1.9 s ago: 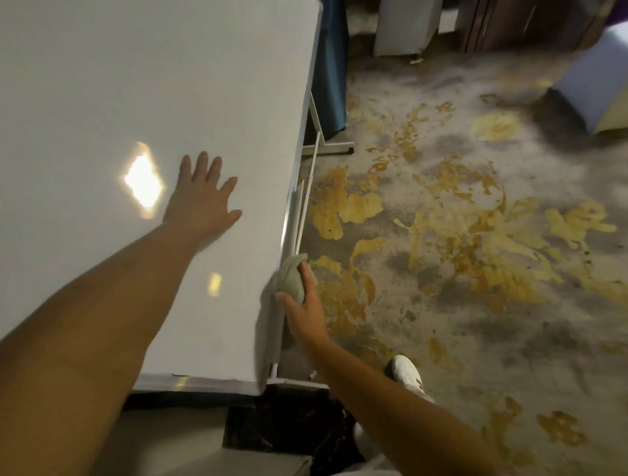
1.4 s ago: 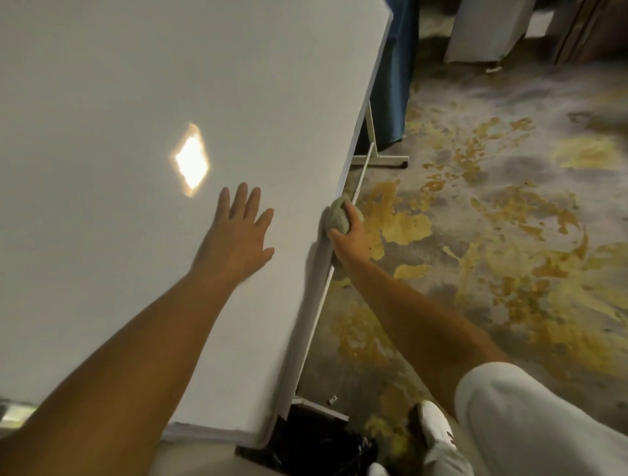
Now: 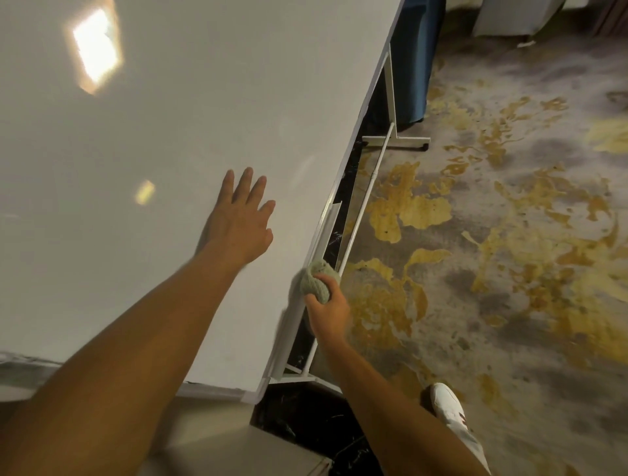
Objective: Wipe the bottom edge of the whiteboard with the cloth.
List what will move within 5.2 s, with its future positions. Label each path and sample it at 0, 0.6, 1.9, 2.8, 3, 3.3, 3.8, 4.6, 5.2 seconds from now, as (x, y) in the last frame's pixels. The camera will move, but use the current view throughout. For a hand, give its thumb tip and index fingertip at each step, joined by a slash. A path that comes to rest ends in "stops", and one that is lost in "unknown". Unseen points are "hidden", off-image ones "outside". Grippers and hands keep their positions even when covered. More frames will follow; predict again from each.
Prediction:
gray-green cleaning cloth: (318, 281) (264, 359) (273, 305) (255, 346) (267, 338) (269, 326) (269, 335) (291, 327) (306, 351)
left hand: (275, 227)/(274, 191) (177, 205)/(163, 158) outside outside outside outside (73, 94)/outside (116, 100)/outside (119, 115)/outside
right hand: (308, 296)/(312, 276) (262, 355)/(269, 333) (275, 327)/(244, 291) (270, 371)/(242, 354) (282, 366)/(259, 352) (291, 349)/(268, 334) (290, 343)/(268, 350) (316, 324)/(286, 335) (310, 353)/(292, 352)

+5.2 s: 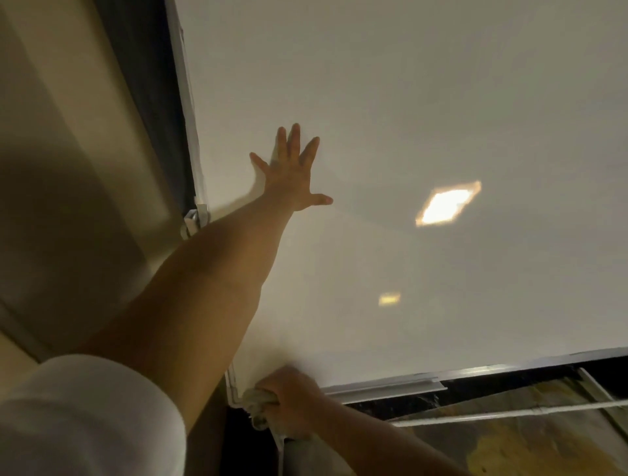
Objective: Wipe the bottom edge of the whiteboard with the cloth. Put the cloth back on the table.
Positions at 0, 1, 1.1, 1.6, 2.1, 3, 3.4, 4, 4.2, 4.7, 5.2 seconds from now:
gray-green cleaning cloth: (261, 405) (386, 390) (398, 387) (418, 365) (263, 422) (426, 387) (502, 350) outside outside outside outside
left hand: (332, 201)/(311, 137) (342, 205)/(320, 140) (342, 206)/(319, 141) (344, 205)/(318, 139) (339, 205)/(311, 144) (347, 206)/(319, 144) (425, 217)/(414, 218) outside outside outside outside
right hand: (259, 409)/(258, 394) (387, 406)/(381, 379) (400, 406)/(393, 379) (416, 373)/(408, 358) (273, 439)/(265, 410) (432, 401)/(423, 370) (495, 336)/(497, 320) outside outside outside outside

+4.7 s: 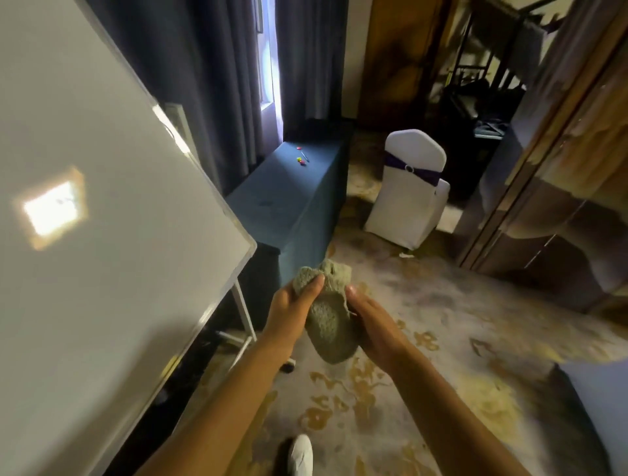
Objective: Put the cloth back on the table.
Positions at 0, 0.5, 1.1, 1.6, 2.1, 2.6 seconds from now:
gray-green cleaning cloth: (329, 311) (340, 190) (308, 168) (284, 184) (276, 201) (277, 205)
left hand: (327, 275)/(326, 283) (336, 166)/(330, 177) (307, 170)/(297, 163) (274, 178)/(265, 181) (259, 204)/(254, 206) (283, 206)/(267, 205)
right hand: (343, 285)/(331, 287) (341, 186)/(337, 185) (308, 164)/(303, 161) (279, 176)/(274, 175) (280, 186)/(286, 189) (281, 197)/(271, 199)

